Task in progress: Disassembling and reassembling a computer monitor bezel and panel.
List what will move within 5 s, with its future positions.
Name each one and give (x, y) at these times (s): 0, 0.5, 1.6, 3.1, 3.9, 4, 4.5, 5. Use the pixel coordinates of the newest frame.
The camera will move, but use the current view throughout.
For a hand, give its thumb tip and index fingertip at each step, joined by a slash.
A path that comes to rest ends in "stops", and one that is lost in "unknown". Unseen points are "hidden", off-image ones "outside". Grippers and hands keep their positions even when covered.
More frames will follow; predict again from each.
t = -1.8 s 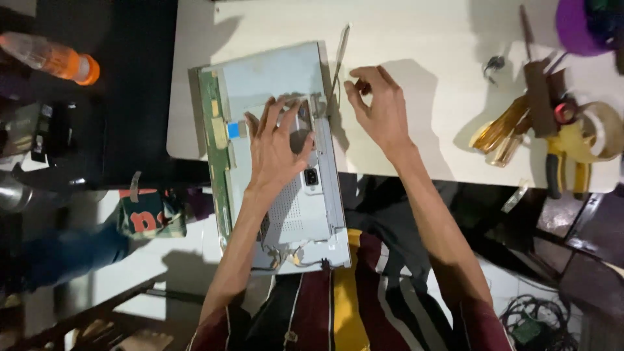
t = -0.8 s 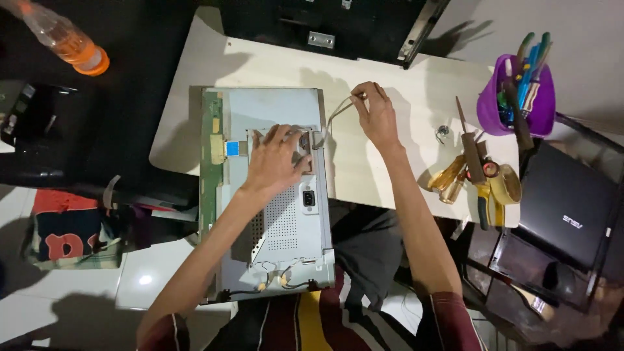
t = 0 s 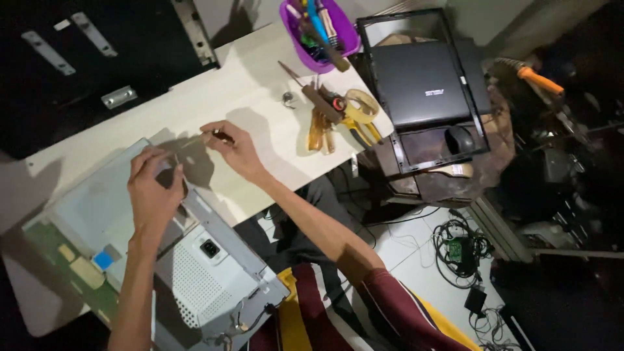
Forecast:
gray metal-backed LCD monitor panel: (161, 268) (159, 273) (165, 268) (164, 270) (166, 272) (165, 273) (165, 255) (164, 257)
thin flat ribbon cable: (185, 143) (171, 147) (157, 148) (158, 156) (163, 154) (168, 153) (180, 150) (178, 152)
left hand: (181, 164)/(170, 154) (174, 172)/(161, 161) (156, 170)/(149, 162) (148, 161)/(152, 159) (155, 159)/(156, 160) (158, 160)/(157, 160) (166, 165)/(161, 156) (164, 168)/(162, 161)
right hand: (208, 139)/(202, 125) (197, 146)/(189, 136) (188, 138)/(182, 133) (181, 152)/(178, 148) (191, 153)/(185, 146) (192, 152)/(186, 144) (202, 154)/(197, 146) (200, 155)/(195, 149)

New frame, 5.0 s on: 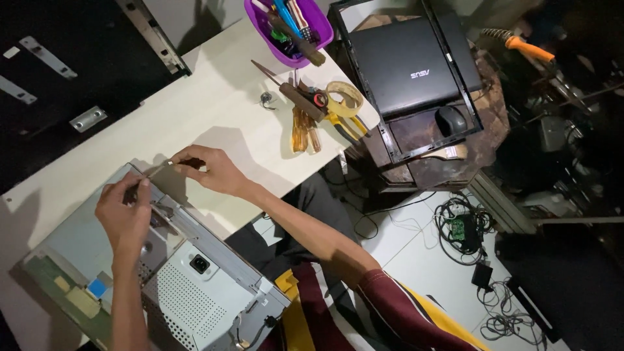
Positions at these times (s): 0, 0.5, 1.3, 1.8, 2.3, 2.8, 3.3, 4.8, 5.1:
gray metal-backed LCD monitor panel: (156, 275) (157, 276) (157, 287) (164, 289) (165, 285) (167, 283) stops
thin flat ribbon cable: (156, 170) (153, 173) (142, 173) (108, 171) (102, 169) (107, 161) (100, 162) (104, 167) (93, 168)
left hand: (145, 186)/(142, 180) (146, 187)/(143, 180) (138, 184)/(136, 179) (124, 185)/(120, 172) (128, 184)/(117, 167) (137, 182)/(122, 169) (134, 181)/(127, 171) (123, 184)/(118, 168) (109, 183)/(109, 168)
right hand: (179, 170)/(172, 164) (179, 172)/(174, 165) (172, 169)/(166, 161) (169, 168)/(163, 163) (167, 167)/(162, 163) (167, 167)/(162, 162) (167, 167)/(162, 162) (166, 165)/(163, 161) (204, 197)/(209, 201)

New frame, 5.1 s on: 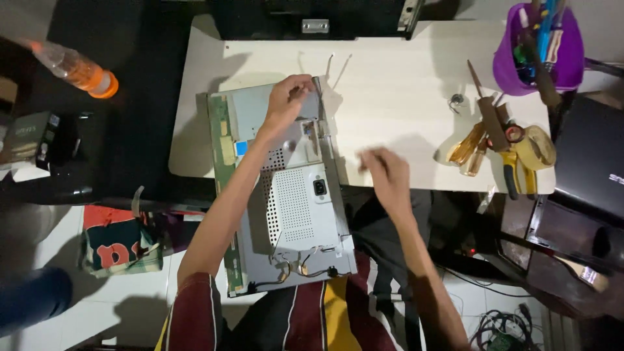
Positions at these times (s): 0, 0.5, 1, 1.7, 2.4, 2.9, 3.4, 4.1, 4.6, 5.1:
gray metal-backed LCD monitor panel: (281, 187) (284, 187) (281, 189) (285, 190) (291, 189) (294, 187) (311, 182) (330, 180) (323, 182) (325, 172)
left hand: (305, 89)/(314, 78) (298, 87)/(304, 73) (213, 166)/(205, 148) (226, 205)/(239, 200) (228, 219)/(251, 210) (240, 223)/(265, 213) (259, 222)/(281, 209) (289, 228)/(311, 217) (261, 213)/(277, 215) (273, 213)/(285, 216)
right hand: (364, 153)/(361, 159) (344, 271)/(342, 249) (338, 258)/(333, 249) (343, 258)/(338, 244) (370, 260)/(368, 252) (387, 240)/(382, 236) (367, 258)/(367, 248) (404, 236)/(401, 225) (374, 264)/(387, 239) (390, 248)/(402, 232)

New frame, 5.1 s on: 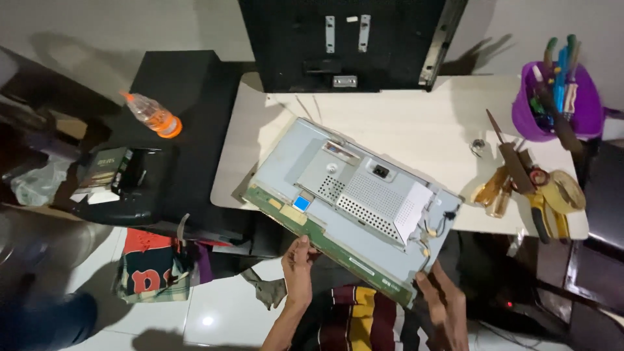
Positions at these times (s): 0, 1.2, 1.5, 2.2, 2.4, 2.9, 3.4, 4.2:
gray metal-backed LCD monitor panel: (353, 203) (353, 200) (351, 197) (349, 182) (348, 181) (347, 181) (347, 180) (341, 181)
left hand: (303, 241)/(314, 245) (286, 238)/(296, 238) (287, 238)/(297, 239) (301, 231)/(311, 234) (306, 229)/(317, 234) (307, 230)/(326, 236) (318, 232)/(330, 245) (277, 200)/(290, 199)
right hand: (420, 279)/(431, 263) (415, 296)/(424, 284) (418, 290)/(439, 250) (435, 241)/(447, 216) (439, 241)/(449, 217) (441, 242)/(453, 218) (452, 125)/(460, 95) outside

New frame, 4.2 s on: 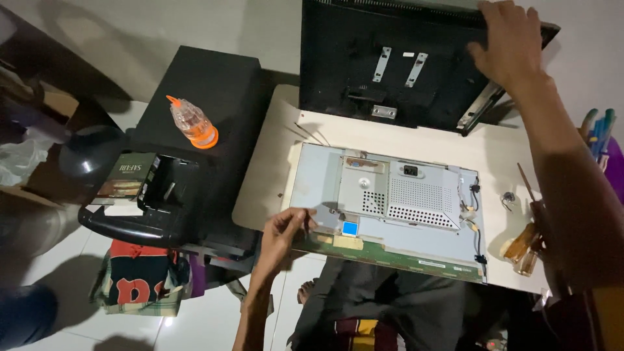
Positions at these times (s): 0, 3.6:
black plastic monitor back cover: (409, 64) (406, 79)
left hand: (304, 215)/(314, 215) (294, 125)/(288, 122)
right hand: (478, 43)/(483, 0) (479, 68)/(468, 46)

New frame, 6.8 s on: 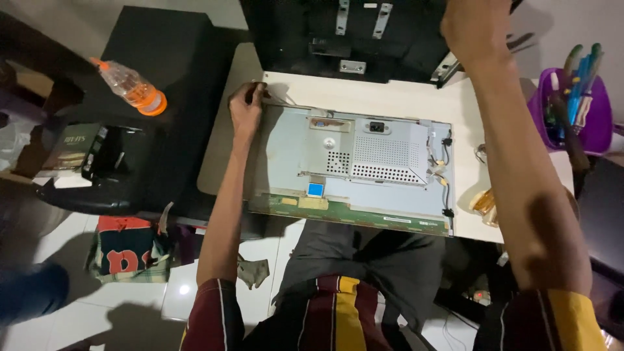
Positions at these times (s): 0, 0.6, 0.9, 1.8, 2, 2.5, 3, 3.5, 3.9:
black plastic monitor back cover: hidden (365, 22) (365, 23) (366, 23) (364, 25) (367, 26) (368, 28) (371, 27) (363, 48)
left hand: (259, 83)/(264, 85) (264, 89)/(264, 85) (265, 90)/(264, 86) (263, 89)/(263, 85) (263, 88)/(263, 86) (262, 92)/(258, 87) (266, 94)/(255, 86) (268, 99)/(265, 91) (262, 91)/(261, 92)

